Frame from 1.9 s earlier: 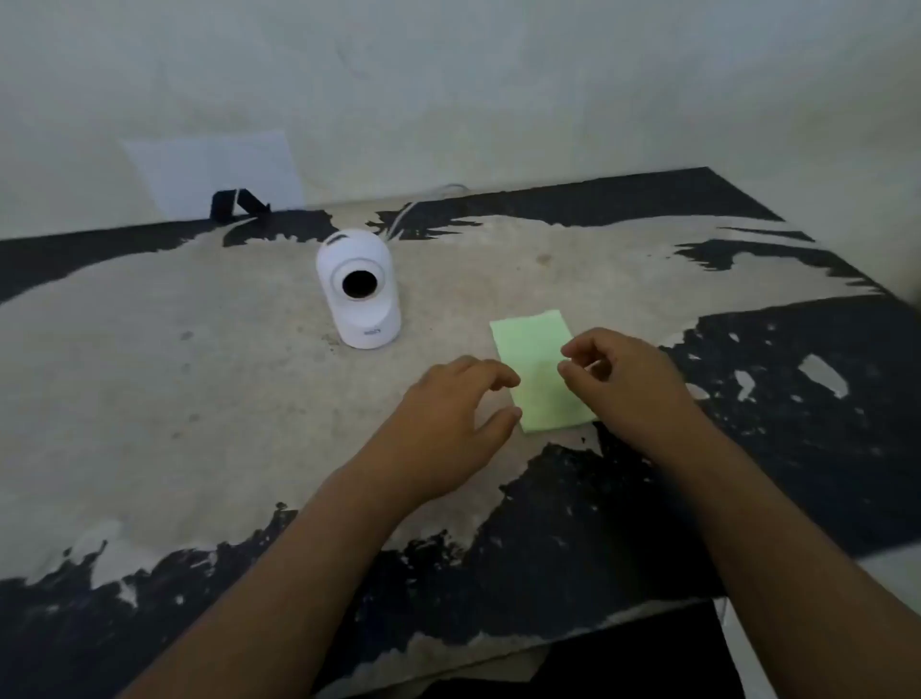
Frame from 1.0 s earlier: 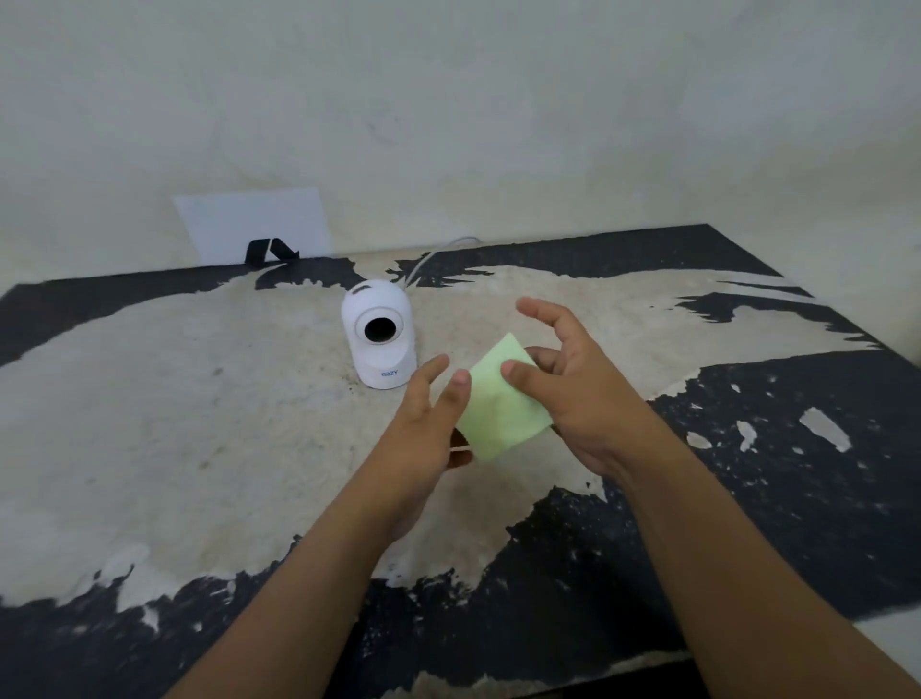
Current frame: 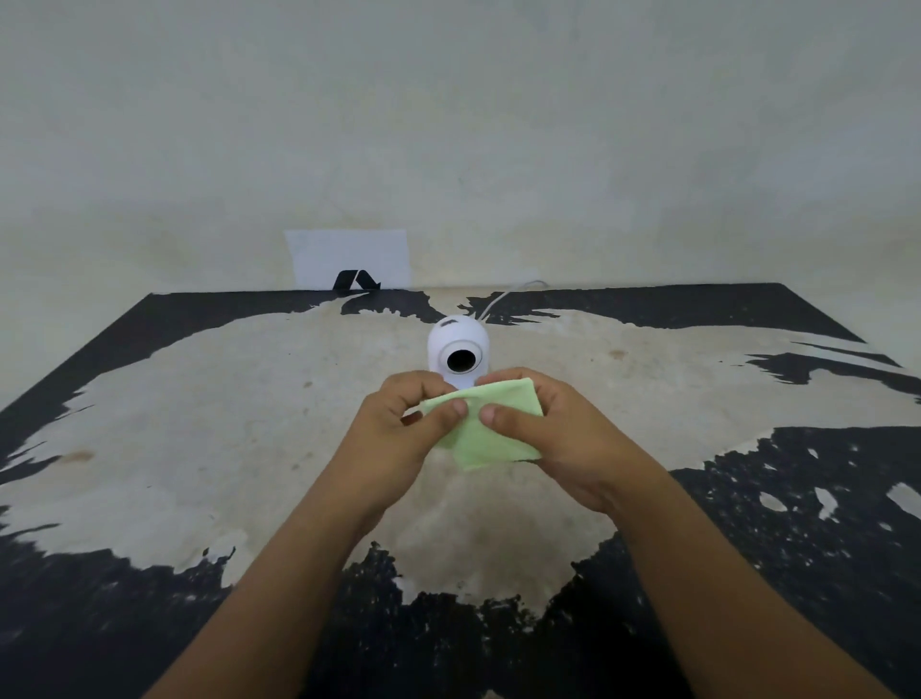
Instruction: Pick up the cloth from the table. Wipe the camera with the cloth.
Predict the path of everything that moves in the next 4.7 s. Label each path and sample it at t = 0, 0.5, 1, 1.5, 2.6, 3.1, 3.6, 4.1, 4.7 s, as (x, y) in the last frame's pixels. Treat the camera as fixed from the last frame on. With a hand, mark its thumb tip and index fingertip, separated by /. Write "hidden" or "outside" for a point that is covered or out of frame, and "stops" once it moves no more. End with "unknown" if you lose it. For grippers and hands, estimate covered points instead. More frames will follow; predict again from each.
light green cloth: (482, 424) (499, 324) (462, 329) (459, 314) hidden (433, 331) (458, 323) (433, 327) (430, 333)
left hand: (457, 400)/(464, 404) (470, 402)/(430, 338) (469, 397)/(439, 353) (470, 395)/(440, 358) (468, 401)/(440, 356) (397, 327)/(397, 304) (439, 323)/(452, 311) (423, 331)/(445, 327) (424, 331)/(454, 340)
right hand: (482, 408)/(476, 398) (509, 324)/(498, 304) (460, 328)/(455, 304) (462, 332)/(454, 290) (447, 312)/(450, 308) (437, 303)/(455, 271) (498, 319)/(481, 310) (488, 324)/(470, 311) (490, 325)/(471, 310)

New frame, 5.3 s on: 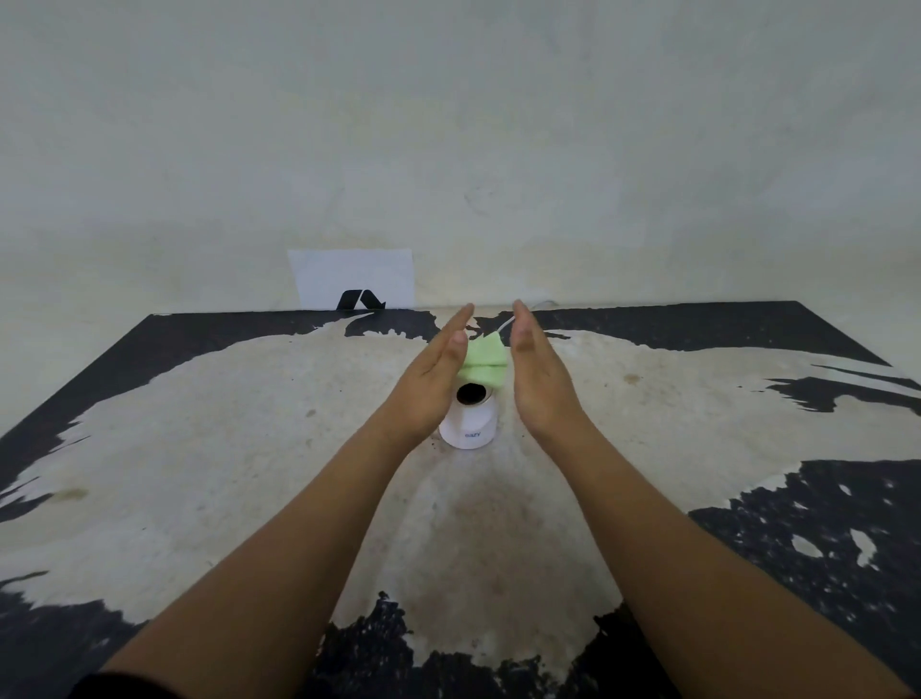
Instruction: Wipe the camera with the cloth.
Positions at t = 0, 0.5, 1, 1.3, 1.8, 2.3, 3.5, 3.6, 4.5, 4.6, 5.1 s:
light green cloth: (484, 360) (494, 364) (485, 445) (477, 456) (442, 463) (471, 457) (470, 418) (469, 423) (490, 434) (493, 414) (487, 438)
left hand: (463, 332)/(474, 306) (438, 367)/(448, 351) (442, 363)/(452, 349) (441, 364)/(455, 350) (443, 363)/(458, 350) (442, 362)/(456, 349) (459, 405)/(454, 395) (462, 399)/(444, 384) (494, 393)/(455, 348) (485, 380)/(456, 348) (491, 398)/(456, 348)
right hand: (520, 320)/(516, 302) (477, 374)/(494, 349) (490, 430)/(483, 439) (475, 433)/(482, 412) (458, 453)/(449, 458) (488, 430)/(483, 414) (499, 383)/(470, 351) (500, 383)/(471, 350) (521, 336)/(470, 349) stops

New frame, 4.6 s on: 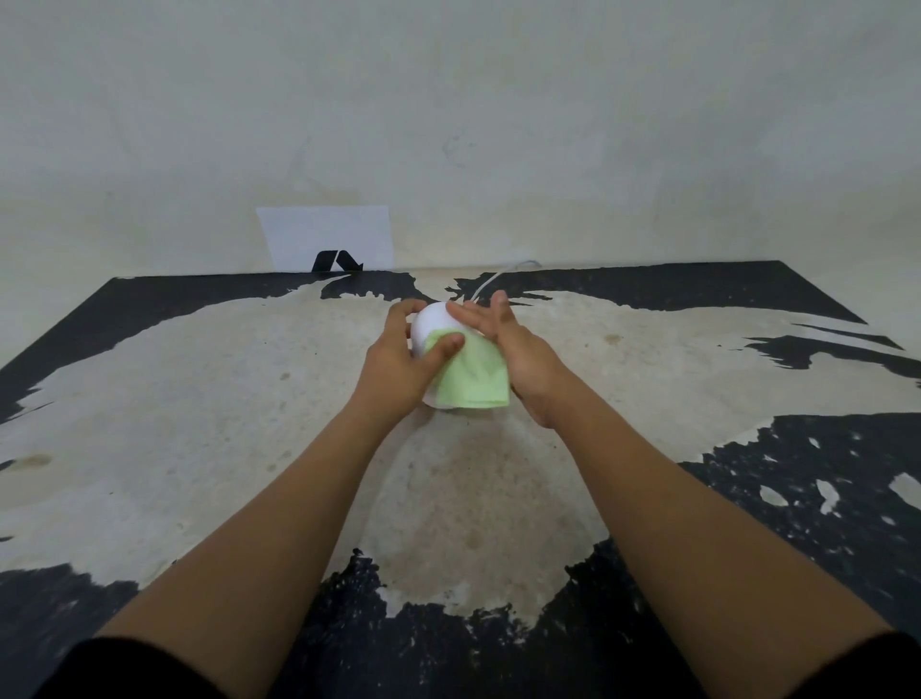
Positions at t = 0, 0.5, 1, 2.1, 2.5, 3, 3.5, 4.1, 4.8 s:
light green cloth: (469, 373) (463, 397) (467, 360) (461, 377) (416, 389) (464, 380) (428, 306) (424, 311) (462, 424)
left hand: (460, 339)/(431, 306) (467, 357)/(431, 306) (448, 328)/(433, 309) (425, 316)/(431, 314) (424, 316)/(431, 315) (425, 316)/(430, 315) (422, 323)/(423, 308) (412, 337)/(427, 316) (435, 405)/(451, 419)
right hand: (499, 290)/(445, 308) (498, 292)/(444, 308) (489, 356)/(493, 369) (461, 376)/(461, 368) (427, 381)/(420, 373) (485, 370)/(472, 365) (446, 316)/(430, 293) (425, 350)/(471, 287) (481, 323)/(482, 297)

